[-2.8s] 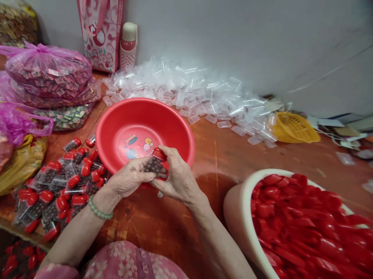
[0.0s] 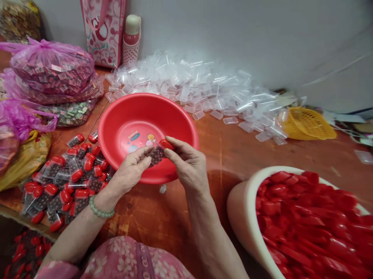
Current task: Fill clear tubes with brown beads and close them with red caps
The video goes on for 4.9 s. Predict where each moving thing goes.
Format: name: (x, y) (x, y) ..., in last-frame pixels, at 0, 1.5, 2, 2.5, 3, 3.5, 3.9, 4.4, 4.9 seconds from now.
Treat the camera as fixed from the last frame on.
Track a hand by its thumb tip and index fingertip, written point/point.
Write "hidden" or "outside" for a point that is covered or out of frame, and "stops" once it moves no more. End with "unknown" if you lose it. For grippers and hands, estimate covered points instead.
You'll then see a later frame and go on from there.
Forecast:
red plastic basin: (148, 137) (148, 137) (153, 140) (151, 137) (164, 141) (190, 141) (197, 145) (196, 149) (196, 149)
red-capped tube of brown beads: (159, 153) (159, 162) hidden hidden hidden hidden hidden hidden hidden
left hand: (158, 159)/(160, 148) (157, 143)/(166, 157) (89, 153)/(94, 165) unknown
right hand: (163, 150)/(163, 138) (152, 168)/(157, 147) (153, 181)/(150, 166) (162, 184)/(157, 181) (178, 188)/(173, 186) (195, 186)/(189, 186) (183, 202)/(183, 183) (129, 218)/(128, 183) (114, 210)/(119, 172)

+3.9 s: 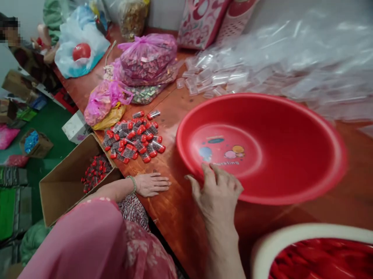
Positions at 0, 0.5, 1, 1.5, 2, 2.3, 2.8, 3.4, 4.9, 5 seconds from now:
bunch of red-capped bead tubes: hidden hidden hidden hidden (131, 148) (135, 144) (136, 141) (102, 137) hidden hidden
left hand: (158, 195)/(168, 189) (159, 196)/(169, 198) (160, 196)/(168, 202) (134, 164)/(132, 155) (126, 151)/(118, 135) (131, 145)/(127, 135) (134, 138)/(134, 133) (100, 138)/(101, 134) (128, 151)/(130, 141) (130, 151)/(132, 139)
right hand: (192, 176)/(201, 164) (149, 170)/(159, 151) (143, 163)/(158, 142) (143, 160)/(151, 143) (141, 154)/(154, 140) (139, 148)/(154, 137) (141, 141)/(148, 136) (104, 139)/(108, 132) (135, 156)/(137, 143) (133, 153)/(137, 142)

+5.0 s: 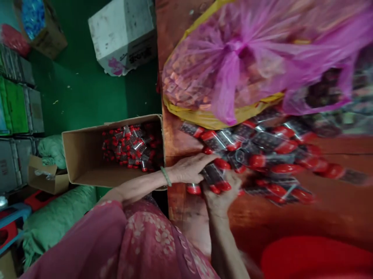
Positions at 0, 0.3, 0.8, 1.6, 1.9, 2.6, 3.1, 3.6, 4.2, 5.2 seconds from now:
bunch of red-capped bead tubes: (214, 175) (177, 178) (138, 145) hidden hidden hidden hidden hidden hidden hidden
bunch of red-capped bead tubes: hidden hidden hidden (262, 141) (261, 147) (252, 157) (145, 163) hidden hidden hidden
bunch of red-capped bead tubes: hidden hidden hidden hidden hidden hidden (249, 122) (249, 122) (234, 133) (148, 145)
left hand: (201, 175)/(217, 158) (181, 183)/(187, 159) (130, 143)/(127, 132) (228, 169)/(219, 125) (244, 174)/(257, 135) (261, 184)/(260, 155) (153, 178)/(157, 162) (152, 152)/(151, 141) (233, 149)/(215, 124) (147, 151)/(144, 141)
right hand: (203, 179)/(220, 168) (175, 179)/(183, 163) (153, 163)/(147, 150) outside/(371, 148) (292, 142)/(287, 134) (259, 146)/(260, 142) (147, 155)/(150, 149) (236, 129)/(248, 119) (257, 110)/(272, 108) unknown

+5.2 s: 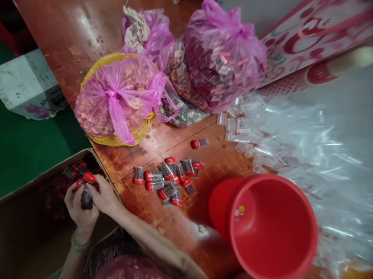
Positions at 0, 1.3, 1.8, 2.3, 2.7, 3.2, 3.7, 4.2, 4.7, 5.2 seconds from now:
bunch of red-capped bead tubes: (163, 174) (171, 171) (81, 199) hidden hidden hidden hidden hidden hidden hidden
bunch of red-capped bead tubes: hidden hidden (169, 176) (169, 176) (171, 169) (171, 178) (176, 177) (176, 172) (174, 166) (84, 186)
left hand: (94, 193)/(85, 185) (163, 178)/(165, 173) (83, 199)/(79, 196) unknown

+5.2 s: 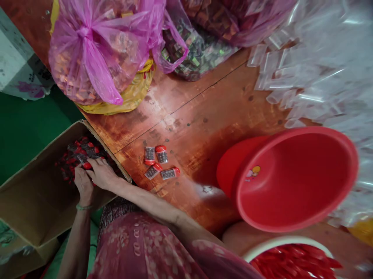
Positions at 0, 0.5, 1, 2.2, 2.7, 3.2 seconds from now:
bunch of red-capped bead tubes: (159, 163) (161, 164) (164, 154) hidden hidden hidden
left hand: (78, 168)/(84, 164) (160, 182)/(154, 151) (156, 164)/(161, 155) (104, 163)/(98, 153) (102, 177)/(92, 169) (100, 185)/(97, 176)
right hand: (85, 171)/(87, 160) (169, 179)/(164, 150) (164, 160)/(162, 144) (122, 172)/(118, 158) unknown

